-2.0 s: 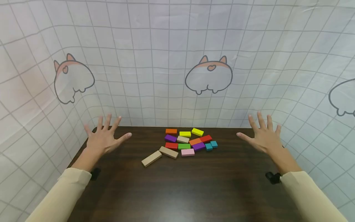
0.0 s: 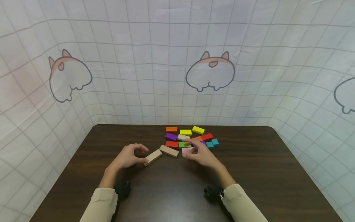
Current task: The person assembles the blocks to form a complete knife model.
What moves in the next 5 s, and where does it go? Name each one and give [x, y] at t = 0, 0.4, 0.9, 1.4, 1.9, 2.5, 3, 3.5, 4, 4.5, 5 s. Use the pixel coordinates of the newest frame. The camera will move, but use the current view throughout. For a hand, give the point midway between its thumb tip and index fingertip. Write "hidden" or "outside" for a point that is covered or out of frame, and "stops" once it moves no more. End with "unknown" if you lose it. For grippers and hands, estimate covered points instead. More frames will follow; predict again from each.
long tan wooden block: [169, 151] [169, 151] [169, 151] [169, 152] [171, 153] [173, 161] [173, 161] [170, 160] [169, 161] stops
right hand: [182, 146] [177, 148] [174, 150] [174, 151] [177, 153] [179, 160] [179, 159] [178, 159] stops

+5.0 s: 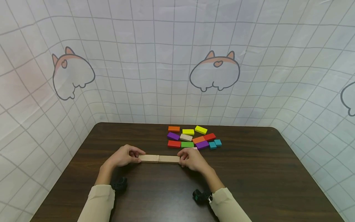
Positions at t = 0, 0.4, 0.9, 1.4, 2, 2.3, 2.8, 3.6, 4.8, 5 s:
pink block: [192, 149] [192, 149] [190, 151] [190, 153] [192, 155] [193, 158] [191, 159] [187, 160] stops
right hand: [178, 158] [183, 153] [193, 148] [192, 153] [195, 153] [195, 156] [193, 158] stops

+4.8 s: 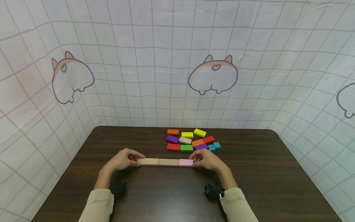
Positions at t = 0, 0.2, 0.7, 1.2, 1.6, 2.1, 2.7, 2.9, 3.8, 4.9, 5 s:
purple block: [201, 147] [201, 147] [201, 147] [201, 147] [201, 147] [200, 150] [200, 151] [203, 153] [209, 164] [200, 163] [200, 163]
right hand: [190, 160] [190, 160] [200, 148] [206, 143] [204, 144] [201, 147] [202, 150] [204, 152] [210, 163] [202, 162] [202, 162]

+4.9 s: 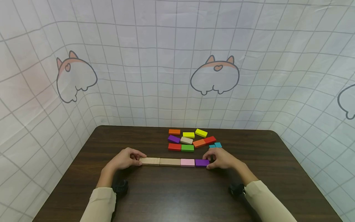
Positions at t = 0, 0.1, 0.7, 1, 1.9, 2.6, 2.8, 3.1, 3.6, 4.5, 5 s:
green block: [187, 148] [187, 148] [187, 148] [187, 148] [187, 148] [187, 148] [187, 148] [187, 148] [188, 149] [203, 151] [218, 158]
right hand: [203, 162] [203, 162] [203, 162] [204, 162] [205, 157] [194, 147] [193, 147] [191, 147] [191, 148] [206, 150] [220, 156]

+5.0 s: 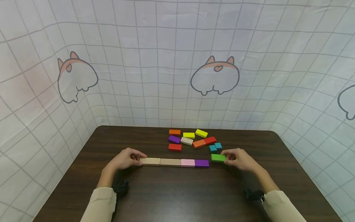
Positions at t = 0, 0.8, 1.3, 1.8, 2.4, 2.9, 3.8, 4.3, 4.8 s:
right hand: [220, 157] [222, 161] [220, 162] [218, 163] [218, 163] [218, 161] [216, 135] [213, 136] [212, 137]

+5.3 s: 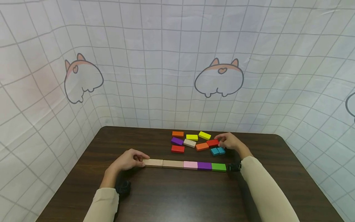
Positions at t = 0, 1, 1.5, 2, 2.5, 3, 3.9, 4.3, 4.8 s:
red block: [213, 143] [215, 144] [209, 157] [199, 168] [192, 173] [188, 173] [186, 174] [182, 172] [179, 171]
right hand: [215, 140] [218, 143] [212, 155] [203, 166] [196, 171] [192, 172] [190, 171] [186, 170] [183, 169]

